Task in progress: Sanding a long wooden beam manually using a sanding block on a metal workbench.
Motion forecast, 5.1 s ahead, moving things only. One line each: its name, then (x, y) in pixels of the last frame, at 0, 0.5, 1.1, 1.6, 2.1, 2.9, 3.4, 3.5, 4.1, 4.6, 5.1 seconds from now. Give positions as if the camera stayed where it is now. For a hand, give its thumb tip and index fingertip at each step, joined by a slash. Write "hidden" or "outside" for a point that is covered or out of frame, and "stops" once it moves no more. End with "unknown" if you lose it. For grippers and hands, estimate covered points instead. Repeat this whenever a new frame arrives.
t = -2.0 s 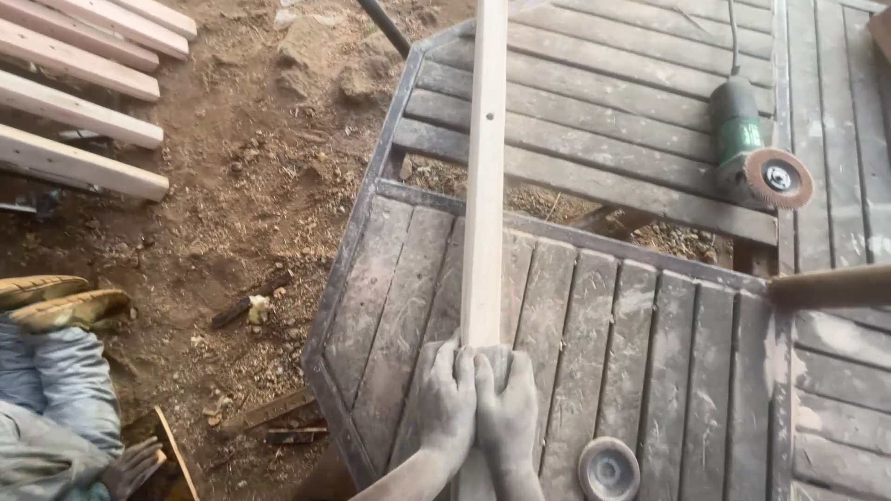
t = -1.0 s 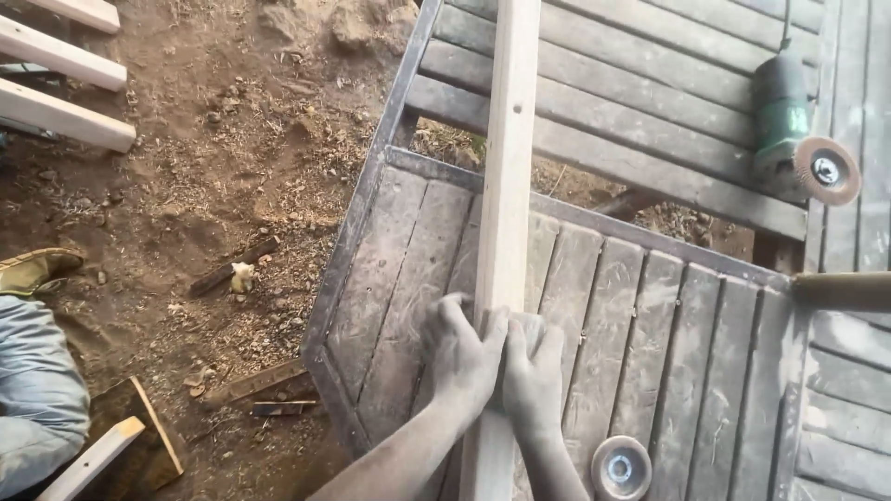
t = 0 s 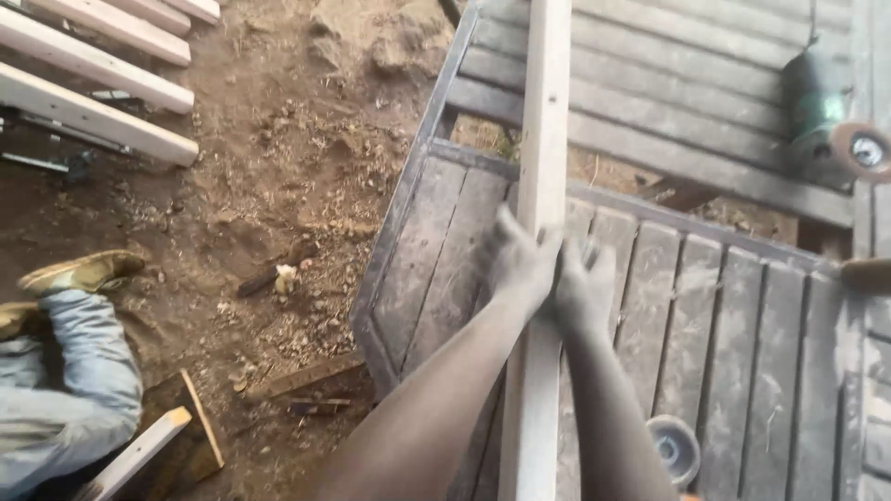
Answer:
long pale wooden beam: (542, 202) (545, 258) (552, 262) (542, 273) (542, 246) (553, 144) (549, 70) (551, 96) (548, 177) (553, 110) (548, 93)
dark sandpaper block: (555, 257) (559, 332) (561, 363) (555, 345) (543, 327) (563, 52) (553, 110) (552, 137) (565, 120) (557, 170) (561, 146)
left hand: (555, 231)/(503, 214) (555, 295)/(512, 269) (541, 333)/(508, 300) (545, 322)/(514, 290) (545, 308)/(511, 303) (556, 23)/(535, 43) (547, 85)/(526, 101) (547, 105)/(529, 120) (558, 72)/(527, 97) (555, 134)/(524, 149) (553, 113)/(525, 125)
right hand: (568, 243)/(578, 265) (570, 307)/(565, 317) (559, 340)/(550, 343) (558, 329)/(556, 339) (552, 310)/(558, 333) (564, 35)/(573, 66) (558, 93)/(564, 121) (559, 118)/(564, 142) (567, 102)/(573, 119) (556, 146)/(558, 163) (560, 122)/(569, 141)

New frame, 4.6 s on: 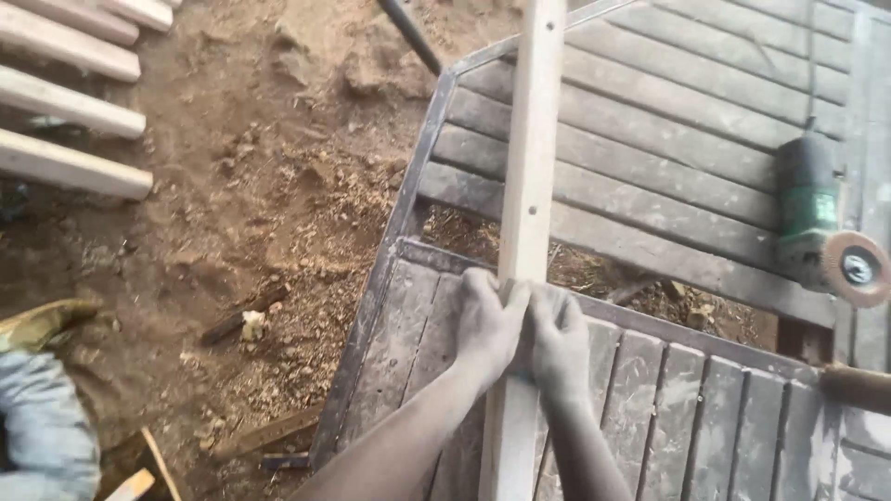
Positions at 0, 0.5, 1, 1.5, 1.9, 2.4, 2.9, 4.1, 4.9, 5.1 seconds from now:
long pale wooden beam: (525, 244) (519, 224) (515, 269) (520, 291) (515, 313) (518, 367) (517, 361) (514, 455) (514, 417) (506, 414)
dark sandpaper block: (529, 313) (533, 283) (522, 330) (535, 357) (523, 380) (519, 449) (516, 456) outside (515, 499) (510, 497)
left hand: (527, 278)/(493, 284) (524, 251)/(495, 255) (513, 306)/(499, 312) (523, 332)/(496, 341) (521, 354)/(488, 360) (523, 407)/(478, 401) (520, 423)/(484, 410) outside (497, 473)/(492, 492) (497, 474)/(490, 500)
right hand: (528, 283)/(531, 298) (533, 256)/(542, 274) (533, 315)/(540, 319) (544, 344)/(543, 348) (529, 360)/(533, 367) (529, 410)/(529, 407) (527, 415)/(534, 410) outside (515, 476)/(528, 477) (515, 493)/(528, 488)

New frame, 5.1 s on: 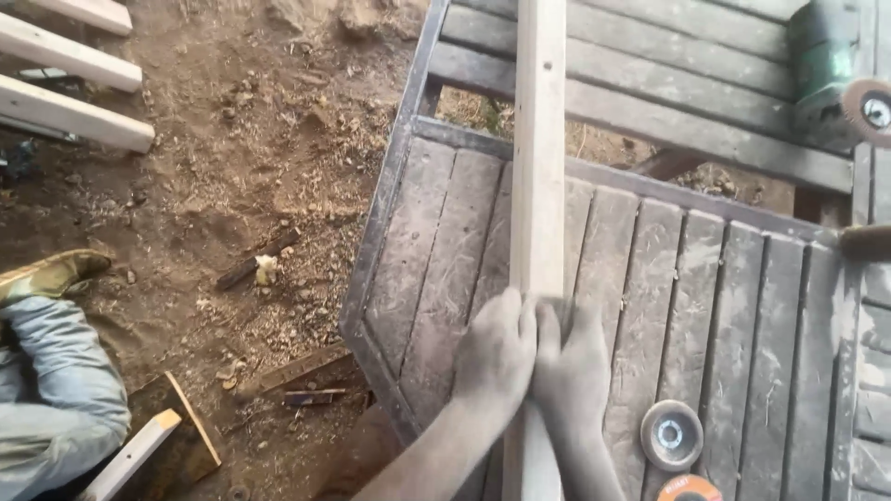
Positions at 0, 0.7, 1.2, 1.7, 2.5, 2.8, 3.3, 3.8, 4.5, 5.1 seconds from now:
long pale wooden beam: (537, 244) (544, 225) (544, 235) (546, 226) (547, 153) (550, 73) (543, 152) (524, 133) (515, 166) (516, 151)
dark sandpaper block: (544, 320) (547, 328) (548, 324) (543, 332) (550, 306) (560, 112) (553, 42) (529, 174) (521, 49) (528, 24)
left hand: (531, 299)/(524, 328) (534, 319)/(513, 345) (537, 302)/(527, 335) (543, 285)/(522, 316) (548, 297)/(516, 313) (563, 89)/(518, 102) (549, 13)/(528, 40) (524, 159)/(508, 175) (518, 27)/(487, 57) outside/(496, 13)
right hand: (550, 311)/(561, 315) (563, 334)/(575, 317) (558, 313)/(559, 336) (561, 304)/(561, 323) (561, 295)/(578, 288) (578, 117)/(592, 126) (563, 28)/(575, 58) (542, 166)/(549, 184) (528, 33)/(543, 61) (535, 13)/(541, 40)

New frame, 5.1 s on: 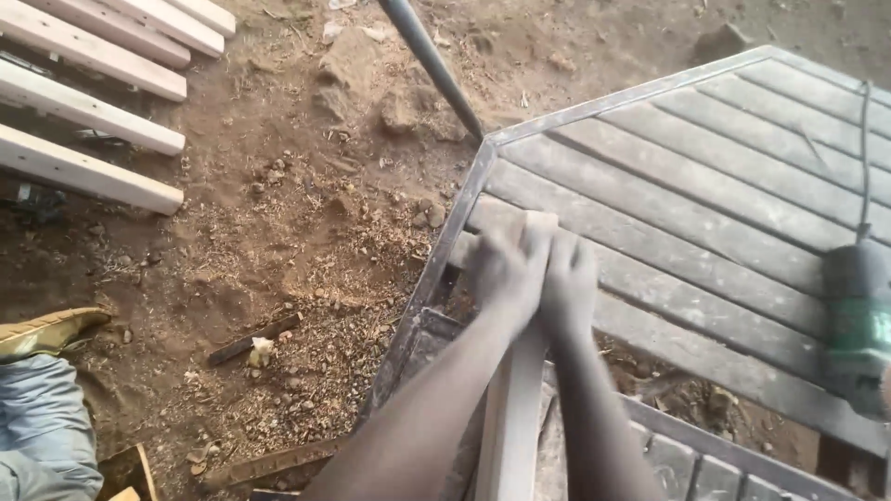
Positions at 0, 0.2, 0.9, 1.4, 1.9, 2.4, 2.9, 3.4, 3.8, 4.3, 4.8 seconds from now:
long pale wooden beam: (518, 383) (516, 385) (518, 387) (518, 376) (521, 383) (515, 383) (510, 388) (518, 378) (516, 379) (522, 381) outside
dark sandpaper block: (547, 253) (544, 252) (547, 248) (545, 264) (554, 246) (538, 240) (530, 264) (539, 238) (543, 243) (546, 258) (518, 385)
left hand: (550, 221)/(516, 237) (553, 229)/(512, 245) (549, 212)/(496, 226) (552, 237)/(505, 239) (557, 216)/(513, 223) (531, 208)/(509, 237) (518, 232)/(503, 264) (528, 215)/(503, 236) (525, 216)/(514, 240) (524, 271)/(501, 285) (516, 380)/(489, 388)
right hand: (556, 240)/(559, 257) (553, 237)/(566, 242) (557, 224)/(555, 232) (555, 252)/(556, 264) (565, 225)/(562, 233) (543, 225)/(556, 252) (533, 246)/(557, 270) (539, 223)/(561, 246) (550, 224)/(566, 240) (540, 274)/(548, 284) (538, 368)/(549, 384)

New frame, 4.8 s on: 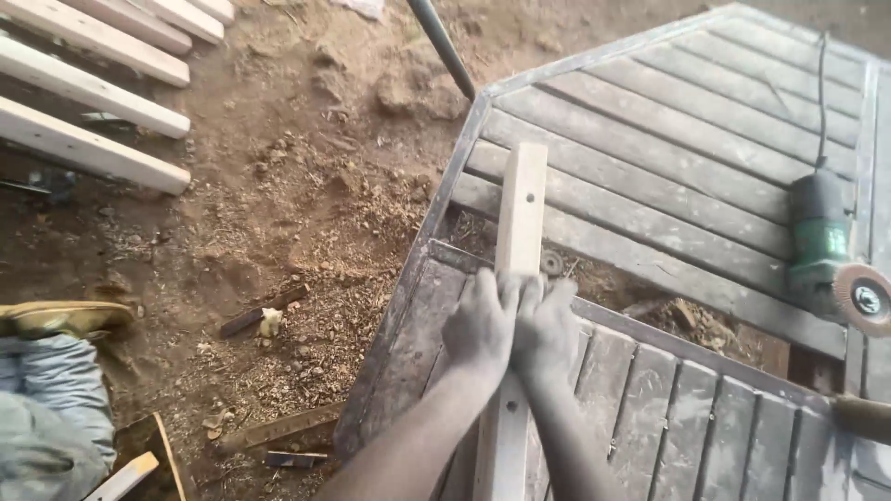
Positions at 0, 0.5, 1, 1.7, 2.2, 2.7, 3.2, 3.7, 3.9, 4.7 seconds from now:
long pale wooden beam: (507, 392) (513, 376) (510, 328) (507, 378) (509, 369) (512, 305) (510, 348) (500, 400) (499, 433) (492, 431)
dark sandpaper block: (521, 292) (517, 444) (529, 208) (510, 427) (513, 432) (531, 168) (527, 214) (503, 444) outside (503, 357)
left hand: (519, 281)/(495, 295) (512, 415)/(489, 425) (523, 178)/(493, 184) (511, 404)/(475, 397) (502, 404)/(480, 417) (519, 141)/(498, 155) (519, 189)/(495, 196) (498, 424)/(473, 423) outside (500, 332)/(478, 331)
right hand: (537, 278)/(548, 295) (535, 440)/(523, 444) (533, 188)/(534, 211) (521, 410)/(519, 416) (521, 428)/(508, 443) (533, 151)/(531, 175) (531, 199)/(533, 217) (521, 441)/(518, 446) outside (513, 333)/(518, 347)

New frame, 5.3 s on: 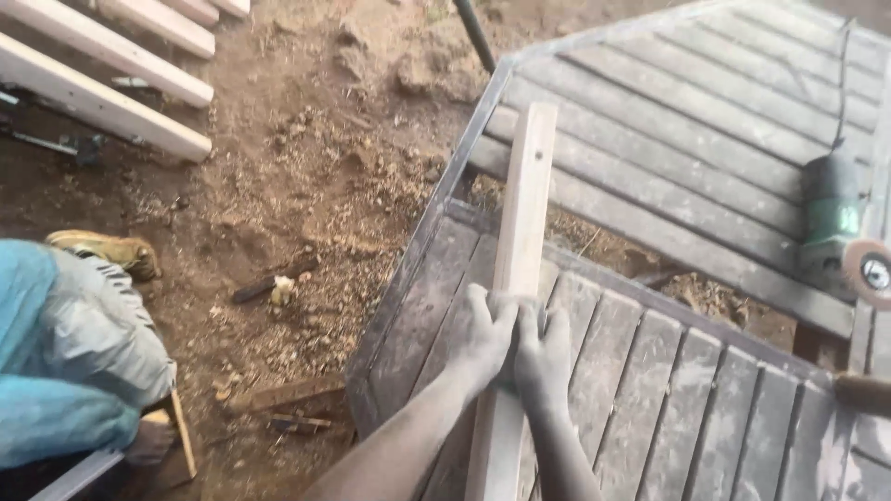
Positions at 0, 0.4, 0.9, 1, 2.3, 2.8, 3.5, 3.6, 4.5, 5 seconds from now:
long pale wooden beam: (515, 284) (501, 356) (513, 317) (518, 306) (517, 279) (500, 447) (494, 462) (501, 464) (519, 397) outside
dark sandpaper block: (515, 323) (522, 288) (533, 249) (538, 225) (540, 146) (524, 363) outside outside outside outside
left hand: (512, 298)/(489, 301) (528, 261)/(492, 268) (541, 208)/(503, 220) (549, 184)/(506, 201) (522, 105)/(505, 126) (526, 332)/(480, 329) outside outside outside (558, 473)/(567, 434)
right hand: (524, 307)/(533, 323) (535, 266)/(535, 291) (547, 218)/(547, 233) (553, 201)/(551, 218) (548, 121)/(545, 132) (536, 335)/(540, 345) outside outside outside outside

